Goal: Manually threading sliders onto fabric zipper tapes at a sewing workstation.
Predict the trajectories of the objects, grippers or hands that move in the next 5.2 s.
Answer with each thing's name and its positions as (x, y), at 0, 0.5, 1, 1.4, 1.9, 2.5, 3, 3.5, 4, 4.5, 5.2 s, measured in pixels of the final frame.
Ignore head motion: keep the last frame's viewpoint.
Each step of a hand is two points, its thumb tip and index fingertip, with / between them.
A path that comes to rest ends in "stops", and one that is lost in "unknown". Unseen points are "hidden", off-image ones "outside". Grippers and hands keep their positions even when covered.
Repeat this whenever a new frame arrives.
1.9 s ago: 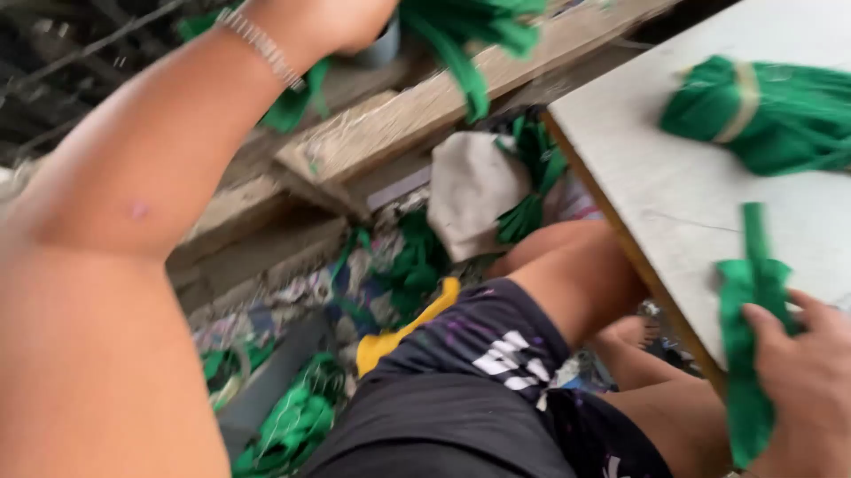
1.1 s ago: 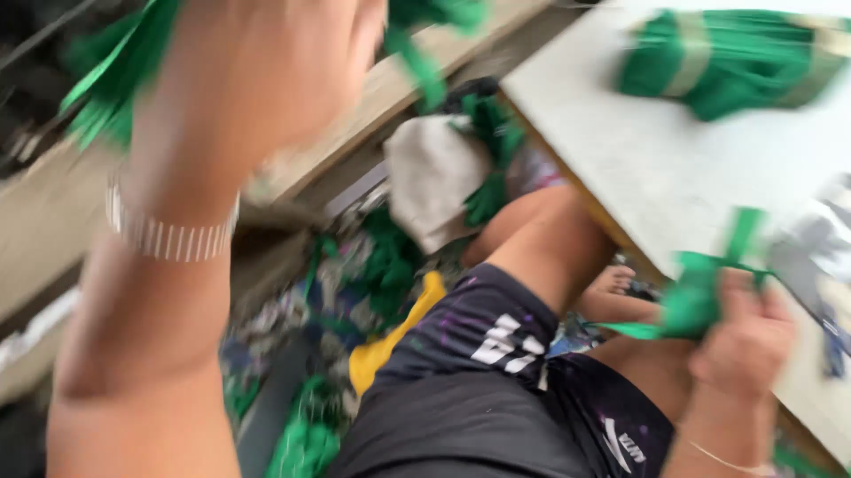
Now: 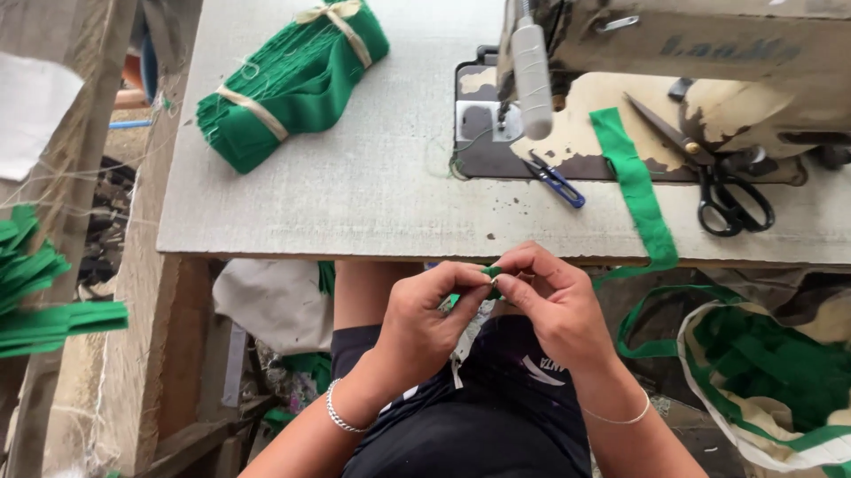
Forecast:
green zipper tape with fabric panels: (487, 284) (467, 315) (448, 293) (452, 330) (444, 355) (435, 360) (446, 361) (458, 369) (449, 370) (436, 364) (429, 341)
small metal zipper slider: (493, 279) (461, 283) (443, 281) (426, 283) (427, 296) (429, 314) (435, 327) (428, 330) (427, 340) (432, 323) (439, 302)
left hand: (489, 289)/(490, 283) (458, 289)/(454, 292) (446, 289)/(438, 294) (426, 290)/(420, 294) (434, 309)/(441, 311) (420, 311)/(427, 315) (427, 325)/(427, 325) (433, 337)/(437, 332) (416, 338)/(417, 345) (419, 334)/(426, 340) (434, 308)/(413, 288)
right hand: (499, 277)/(493, 270) (470, 288)/(467, 291) (457, 290)/(452, 280) (461, 298)/(457, 298) (453, 305)/(448, 308) (447, 327)/(442, 328) (448, 335)/(453, 341) (446, 334)/(449, 342) (441, 344)/(454, 353) (445, 331)/(447, 335) (459, 315)/(465, 318)

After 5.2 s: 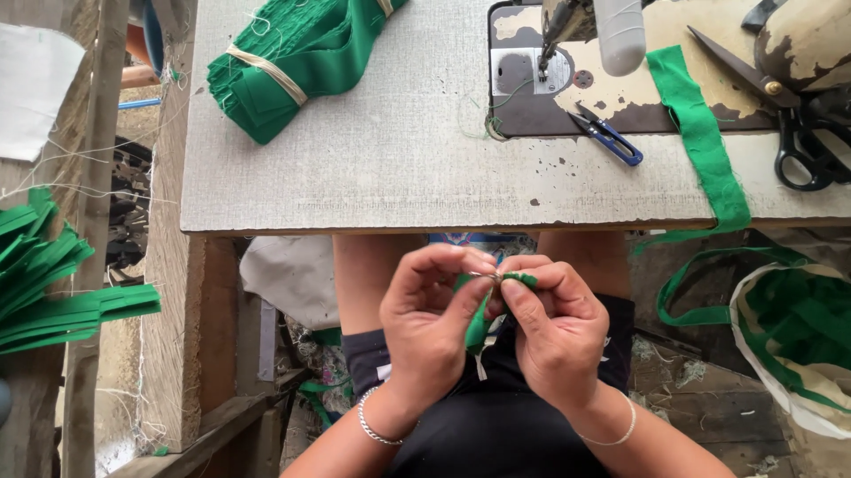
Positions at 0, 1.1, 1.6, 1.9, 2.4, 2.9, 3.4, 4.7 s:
green zipper tape with fabric panels: (480, 319) (510, 324) (503, 326) (494, 332) (487, 328) (480, 325) (485, 327) (491, 317)
small metal zipper slider: (492, 276) (492, 282) (487, 282) (481, 288) (472, 282) (484, 282) (475, 277) (490, 271)
left hand: (486, 283)/(462, 262) (482, 285)/(470, 261) (484, 286)/(485, 265) (480, 288)/(478, 275) (476, 287)/(470, 275) (474, 291)/(469, 279) (473, 284)/(458, 264) (475, 280)/(473, 268)
right hand: (511, 289)/(518, 293) (498, 295)/(502, 297) (494, 297)/(496, 298) (489, 304)/(490, 300) (496, 293)/(492, 288) (493, 295)/(490, 293) (494, 286)/(485, 286) (497, 287)/(489, 273)

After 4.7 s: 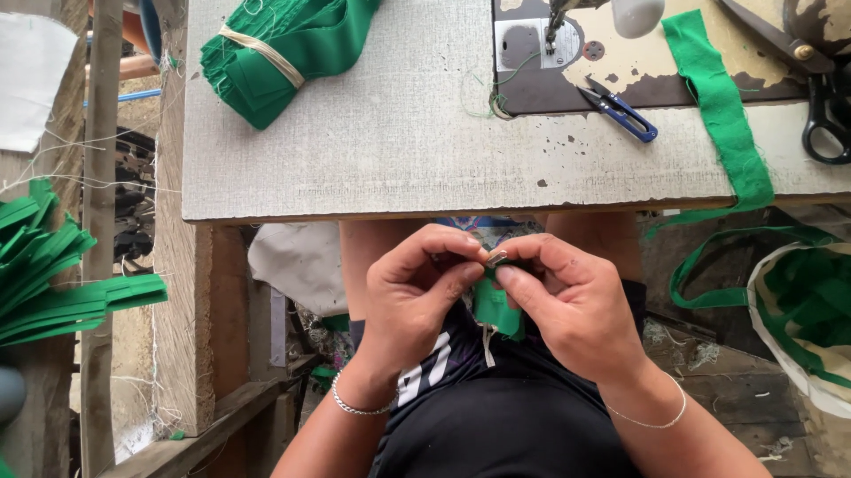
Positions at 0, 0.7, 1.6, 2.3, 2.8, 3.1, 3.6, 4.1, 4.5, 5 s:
green zipper tape with fabric panels: (496, 305) (514, 283) (507, 283) (504, 285) (504, 283) (505, 279) (499, 270) (510, 268) (507, 255) (506, 255)
small metal zipper slider: (495, 258) (489, 266) hidden (480, 275) (479, 266) (479, 261) (479, 253) (482, 254) (488, 253) (499, 250)
left hand: (479, 268)/(477, 255) (483, 275)/(485, 250) (484, 287)/(482, 264) (482, 284)/(454, 265) (482, 279)/(455, 266) (482, 277)/(450, 264) (478, 268)/(446, 278) (481, 266)/(447, 275) (489, 259)/(454, 270) (493, 267)/(471, 245)
right hand: (502, 274)/(494, 260) (498, 281)/(487, 260) (505, 291)/(482, 276) (499, 295)/(485, 270) (501, 294)/(480, 270) (501, 289)/(479, 263) (493, 275)/(490, 256) (497, 279)/(498, 261) (504, 273)/(501, 255) (499, 267)/(508, 238)

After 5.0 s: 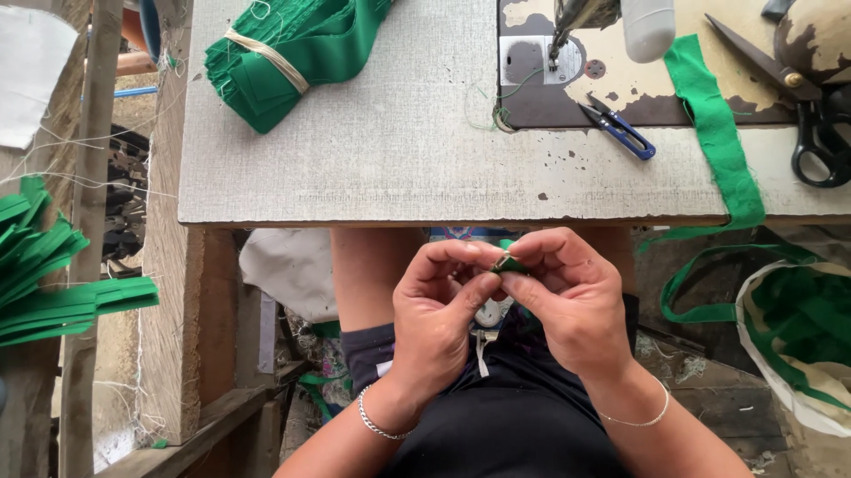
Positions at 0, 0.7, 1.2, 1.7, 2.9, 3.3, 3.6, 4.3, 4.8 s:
green zipper tape with fabric panels: (509, 264) (509, 276) (523, 227) (541, 241) (519, 278) (507, 279) (516, 274) (524, 261) (489, 268)
small metal zipper slider: (503, 259) hidden hidden (541, 235) (521, 255) (511, 257) (531, 248) (525, 254) (513, 255)
left hand: (497, 276)/(475, 253) (516, 230)/(505, 205) (528, 231)/(516, 209) (529, 240)/(531, 239) (506, 258)/(503, 267) (502, 252)/(501, 258) (516, 261)/(519, 216) (510, 258)/(509, 261) (507, 256)/(499, 266)
right hand: (501, 276)/(511, 248) (518, 242)/(527, 220) (537, 234)/(540, 212) (551, 248)/(550, 238) (532, 265)/(529, 260) (521, 262)/(521, 263) (541, 257)/(534, 257) (533, 265)/(537, 266) (525, 266)/(524, 261)

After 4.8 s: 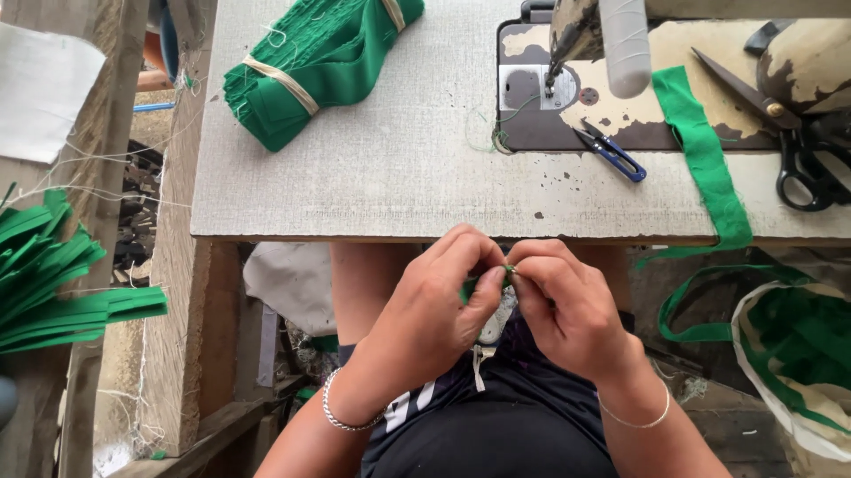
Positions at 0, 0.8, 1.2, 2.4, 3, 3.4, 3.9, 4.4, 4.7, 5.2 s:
green zipper tape with fabric panels: (487, 281) (496, 277) (497, 300) (522, 298) (508, 294) (511, 292) (486, 285) (512, 293) (529, 295) (531, 249)
small metal zipper slider: (509, 270) (515, 271) (510, 266) (523, 265) (524, 266) (518, 264) (513, 264) (522, 275) (529, 268) (545, 181)
left hand: (503, 270)/(495, 279) (499, 273)/(506, 264) (495, 271)/(496, 260) (509, 271)/(514, 259) (509, 276)/(514, 262) (502, 272)/(506, 260) (500, 273)/(500, 254) (505, 279)/(452, 289) (509, 280)/(484, 268) (537, 194)/(537, 187)
right hand: (521, 281)/(519, 276) (516, 295)/(515, 275) (519, 278)/(518, 272) (524, 277)/(520, 278) (520, 275)/(523, 270) (513, 272)/(511, 265) (519, 268)/(514, 266) (527, 276)/(524, 280) (539, 270)/(531, 267) (549, 186)/(541, 189)

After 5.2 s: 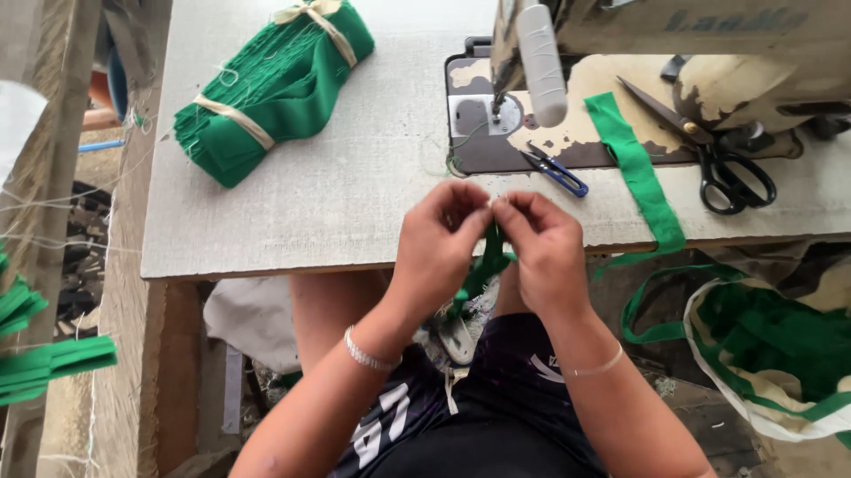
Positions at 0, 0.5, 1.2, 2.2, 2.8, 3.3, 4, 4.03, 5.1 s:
green zipper tape with fabric panels: (487, 266) (510, 240) (394, 182) (373, 158) (387, 162) (390, 161) (396, 158) (397, 156) (415, 106)
small metal zipper slider: (493, 200) hidden hidden (400, 279) (422, 281) (428, 283) hidden hidden hidden
left hand: (487, 213)/(486, 207) (519, 184)/(513, 151) (330, 149)/(314, 116) (388, 275)/(388, 263) (413, 285)/(410, 269) (420, 284)/(417, 278) (431, 271)/(434, 265) (433, 269)/(435, 261) (517, 113)/(525, 120)
right hand: (498, 205)/(492, 208) (518, 158)/(518, 159) (450, 207)/(432, 173) (414, 277)/(412, 268) (436, 275)/(431, 281) (441, 273)/(436, 277) (445, 276)/(437, 280) (447, 275)/(439, 279) (533, 104)/(524, 112)

